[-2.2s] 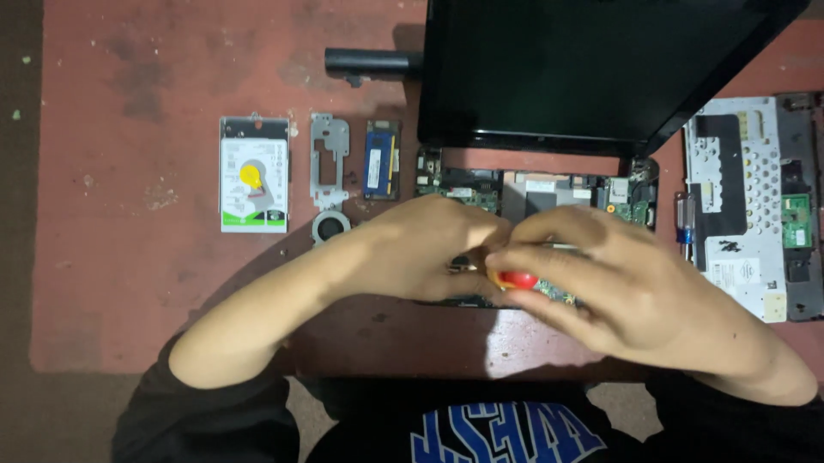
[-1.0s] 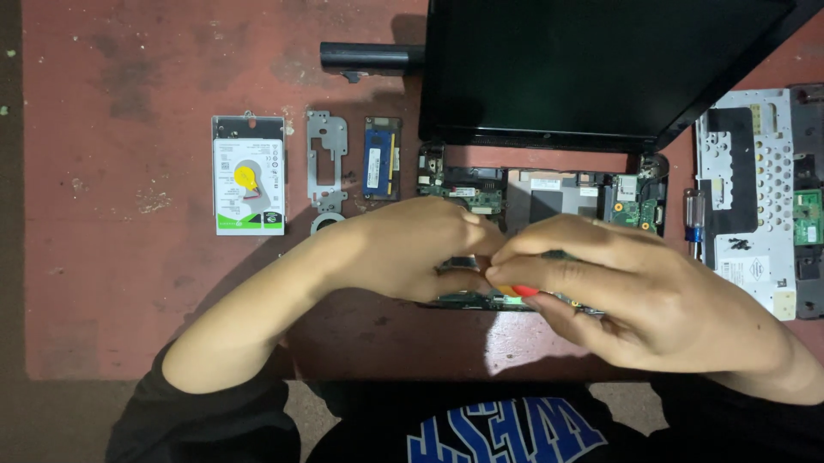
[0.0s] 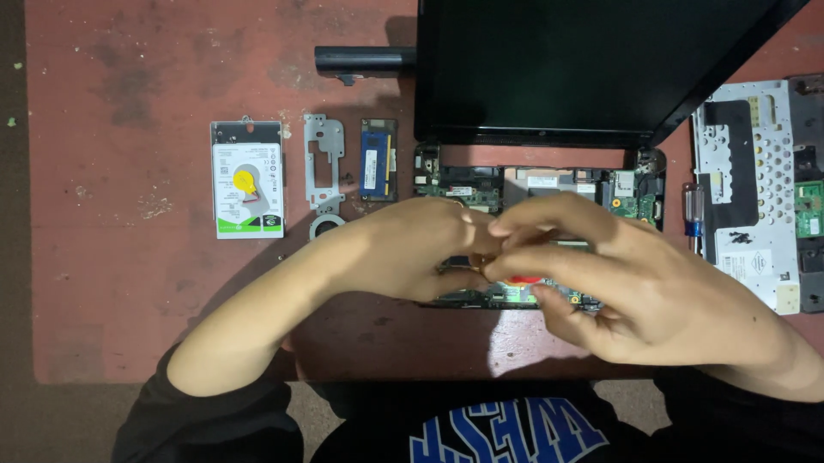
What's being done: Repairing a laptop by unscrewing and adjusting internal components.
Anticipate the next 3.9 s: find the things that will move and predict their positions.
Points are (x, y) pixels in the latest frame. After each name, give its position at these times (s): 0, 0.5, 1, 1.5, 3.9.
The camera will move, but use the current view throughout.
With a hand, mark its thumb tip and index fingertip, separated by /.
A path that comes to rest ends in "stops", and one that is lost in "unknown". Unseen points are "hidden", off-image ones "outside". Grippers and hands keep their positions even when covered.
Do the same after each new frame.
yellow screwdriver with red cap: (510, 277) (502, 273) (512, 266) (496, 270) (525, 235)
left hand: (488, 292)/(486, 279) (501, 330)/(509, 268) (498, 319)/(522, 252) (455, 279)/(460, 259) (264, 271)/(278, 260)
right hand: (530, 300)/(492, 267) (521, 299)/(482, 252) (518, 281)/(495, 255) (548, 295)/(517, 284) (559, 258)/(555, 230)

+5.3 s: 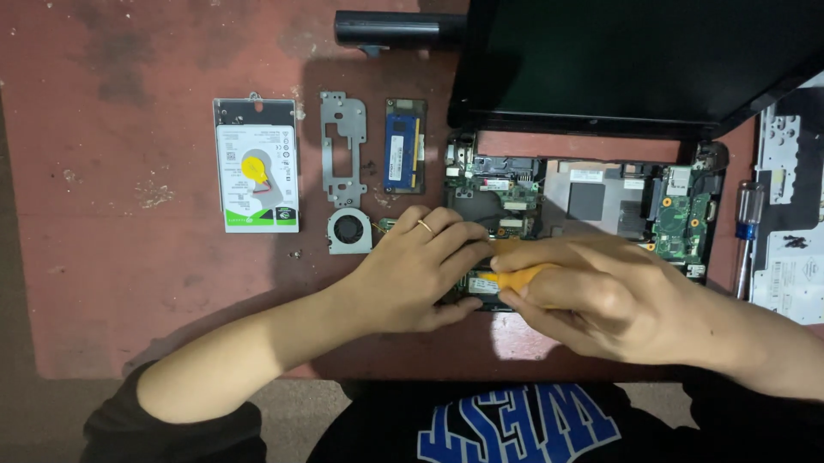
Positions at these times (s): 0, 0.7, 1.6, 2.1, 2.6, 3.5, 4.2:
yellow screwdriver with red cap: (518, 279) (504, 287) (504, 292) (496, 331) (500, 302) (516, 289) (516, 312)
left hand: (481, 302)/(492, 245) (482, 300)/(490, 248) (481, 298)/(493, 247) (471, 295)/(492, 248) (488, 302)/(480, 252) (488, 296)/(513, 280) (501, 307)/(481, 281)
right hand: (510, 308)/(533, 287) (492, 301)/(520, 293) (483, 304)/(510, 329) (502, 331)/(471, 354) (485, 337)/(471, 311) (511, 340)/(483, 338) (511, 365)/(500, 348)

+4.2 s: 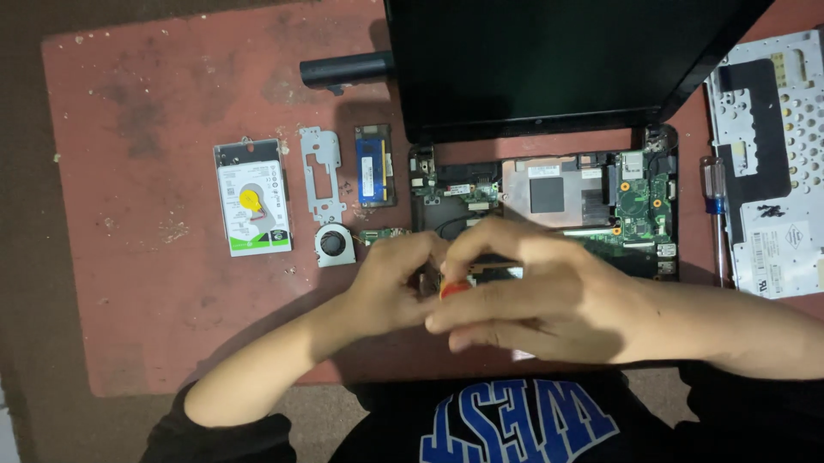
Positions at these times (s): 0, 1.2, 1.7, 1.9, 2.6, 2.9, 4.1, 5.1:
yellow screwdriver with red cap: (452, 291) (449, 316) (450, 296) (451, 294) (452, 283) (442, 283) (444, 301) (454, 275)
left hand: (467, 298)/(448, 276) (470, 309)/(447, 294) (450, 303)/(464, 283) (456, 304)/(461, 276) (450, 297)/(462, 262) (451, 296)/(466, 261) (453, 309)/(460, 277) (452, 286)/(456, 259)
right hand: (455, 339)/(433, 320) (447, 350)/(423, 335) (469, 336)/(430, 322) (466, 339)/(435, 323) (468, 334)/(446, 307) (475, 314)/(440, 298) (474, 330)/(436, 316) (465, 295)/(437, 290)

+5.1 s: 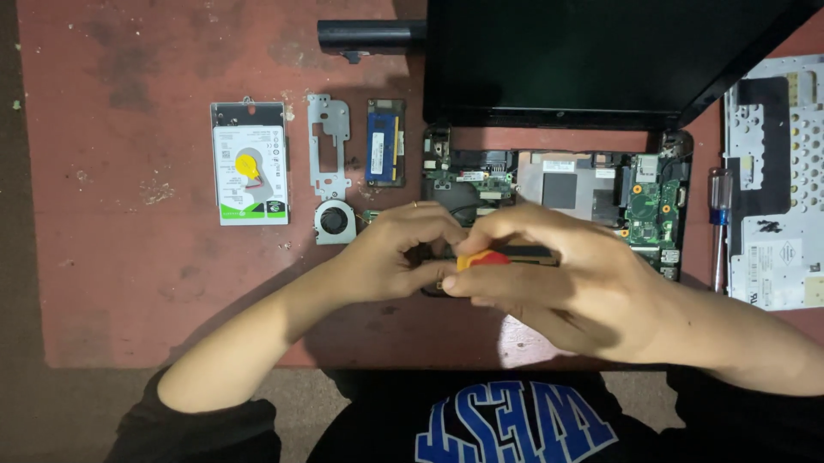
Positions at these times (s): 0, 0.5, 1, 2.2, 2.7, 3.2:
yellow screwdriver with red cap: (476, 261) (483, 255) (470, 259) (620, 208) hidden hidden
left hand: (464, 274)/(469, 247) (461, 285)/(448, 254) (460, 286)/(452, 255) (255, 253)/(257, 246) (266, 260)/(259, 243) (270, 260)/(280, 251)
right hand: (484, 284)/(461, 275) (490, 287)/(472, 269) (507, 287)/(490, 280) (651, 213)/(639, 192) unknown

